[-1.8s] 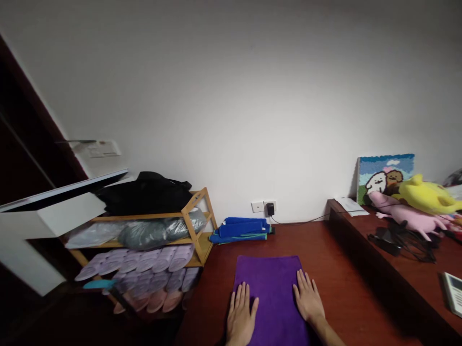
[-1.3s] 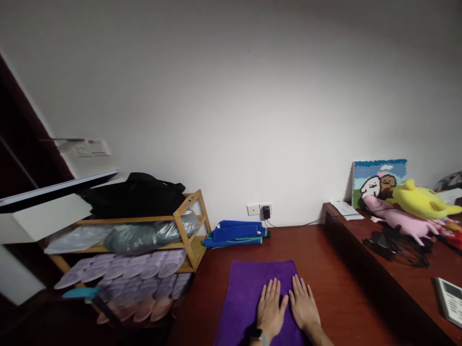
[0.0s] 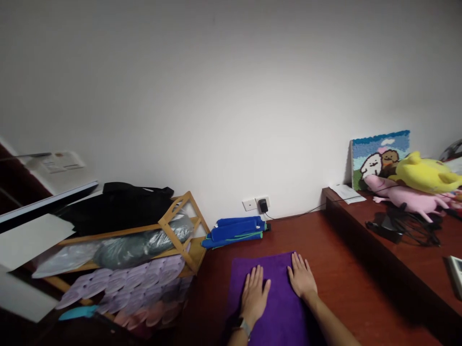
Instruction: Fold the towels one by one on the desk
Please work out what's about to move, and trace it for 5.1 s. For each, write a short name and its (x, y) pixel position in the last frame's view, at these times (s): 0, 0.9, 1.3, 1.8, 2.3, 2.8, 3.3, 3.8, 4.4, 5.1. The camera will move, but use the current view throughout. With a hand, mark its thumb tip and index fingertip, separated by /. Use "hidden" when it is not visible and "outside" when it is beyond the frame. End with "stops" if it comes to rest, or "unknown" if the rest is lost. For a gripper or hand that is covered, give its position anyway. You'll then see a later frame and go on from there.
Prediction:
left hand: (268, 281)/(262, 267) (246, 271)/(238, 262) (245, 271)/(239, 261) (294, 286)/(290, 267) (247, 292)/(237, 279) (248, 289)/(238, 277) (294, 298)/(290, 278) (247, 310)/(238, 292) (253, 309)/(244, 290) (256, 331)/(249, 307)
right hand: (288, 267)/(293, 254) (288, 269)/(293, 256) (288, 269)/(293, 256) (290, 271)/(292, 257) (289, 268)/(293, 256) (294, 291)/(298, 274) (294, 292)/(296, 274) (292, 289)/(298, 273) (295, 310)/(301, 289) (295, 309)/(301, 289)

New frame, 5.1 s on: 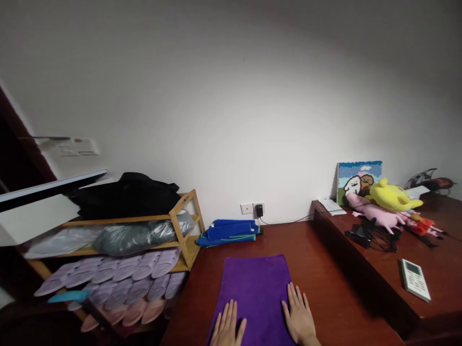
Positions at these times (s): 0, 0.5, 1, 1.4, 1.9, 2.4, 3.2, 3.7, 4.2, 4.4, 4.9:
left hand: (245, 320)/(239, 301) (244, 321)/(235, 302) (270, 315)/(264, 293) (261, 326)/(256, 305) (249, 325)/(242, 304) (233, 341)/(227, 316) outside/(267, 318) outside/(232, 329) (258, 324)/(256, 300) (280, 304)/(279, 285) (238, 303)/(233, 287)
right hand: (282, 301)/(287, 286) (284, 315)/(289, 297) (286, 321)/(291, 302) (285, 322)/(290, 302) (285, 324)/(289, 304) (289, 338)/(291, 315) outside/(292, 323) (289, 319)/(290, 300) (279, 299)/(283, 284) stops

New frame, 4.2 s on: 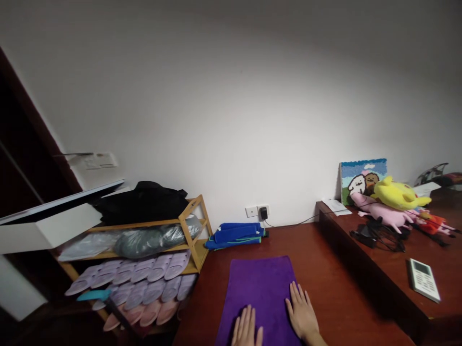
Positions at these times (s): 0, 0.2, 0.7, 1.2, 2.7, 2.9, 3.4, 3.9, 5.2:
purple towel: (262, 299) (262, 299) (262, 299) (262, 299) (262, 299) (262, 299) (262, 299) (262, 299) (288, 291)
left hand: (265, 325)/(262, 301) (286, 305)/(285, 286) (246, 304)/(240, 288) (244, 305)/(239, 290) (247, 292)/(242, 281) (268, 282)/(265, 269) (252, 276)/(247, 267) (248, 276)/(241, 267) (208, 297)/(205, 288)
right hand: (285, 300)/(289, 286) (288, 301)/(289, 286) (285, 300)/(290, 286) (283, 288)/(288, 274) (282, 276)/(287, 265) (283, 276)/(287, 264) (283, 276)/(287, 265) (279, 268)/(284, 258) (309, 270)/(317, 264)

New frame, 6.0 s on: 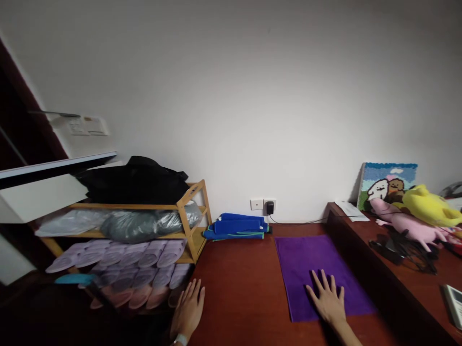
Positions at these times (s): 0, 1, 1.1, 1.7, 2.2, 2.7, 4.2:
purple towel: (318, 272) (313, 250) stops
blue towel: (237, 226) (237, 226) (237, 226) (235, 227) (230, 234) (241, 307) outside
left hand: (202, 291)/(200, 279) (202, 291)/(199, 280) (202, 291)/(199, 280) (202, 294)/(200, 282) (202, 294)/(201, 282) (208, 293)/(213, 284) outside

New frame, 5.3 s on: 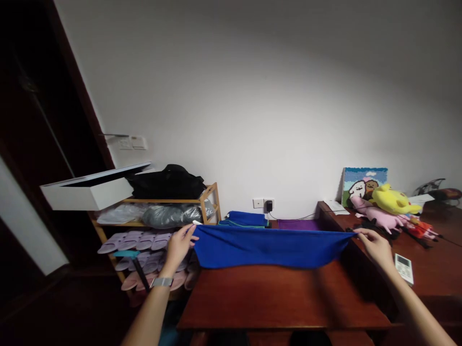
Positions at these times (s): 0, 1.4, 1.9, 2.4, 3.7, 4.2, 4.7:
blue towel: (271, 247) (272, 288) (274, 281) (275, 279) (271, 282) stops
right hand: (358, 234)/(355, 233) (332, 262)/(332, 268) (325, 263)/(325, 263) (328, 248)/(326, 247) (240, 263)/(242, 253) (298, 260)/(301, 251) (319, 260)/(324, 253)

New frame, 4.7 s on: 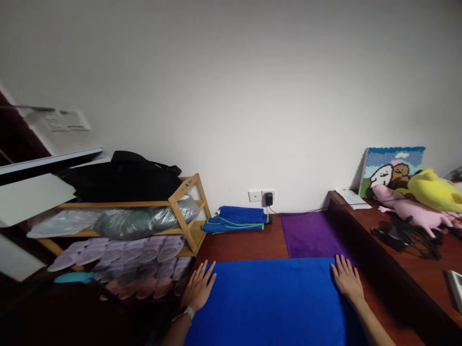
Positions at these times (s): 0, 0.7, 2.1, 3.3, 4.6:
left hand: (215, 275)/(214, 261) (215, 275)/(214, 261) (215, 275)/(214, 262) (215, 275)/(214, 262) (218, 293)/(217, 277)
right hand: (333, 267)/(338, 257) (271, 277)/(275, 262) (285, 273)/(289, 258) (243, 285)/(247, 268) (257, 294)/(259, 274)

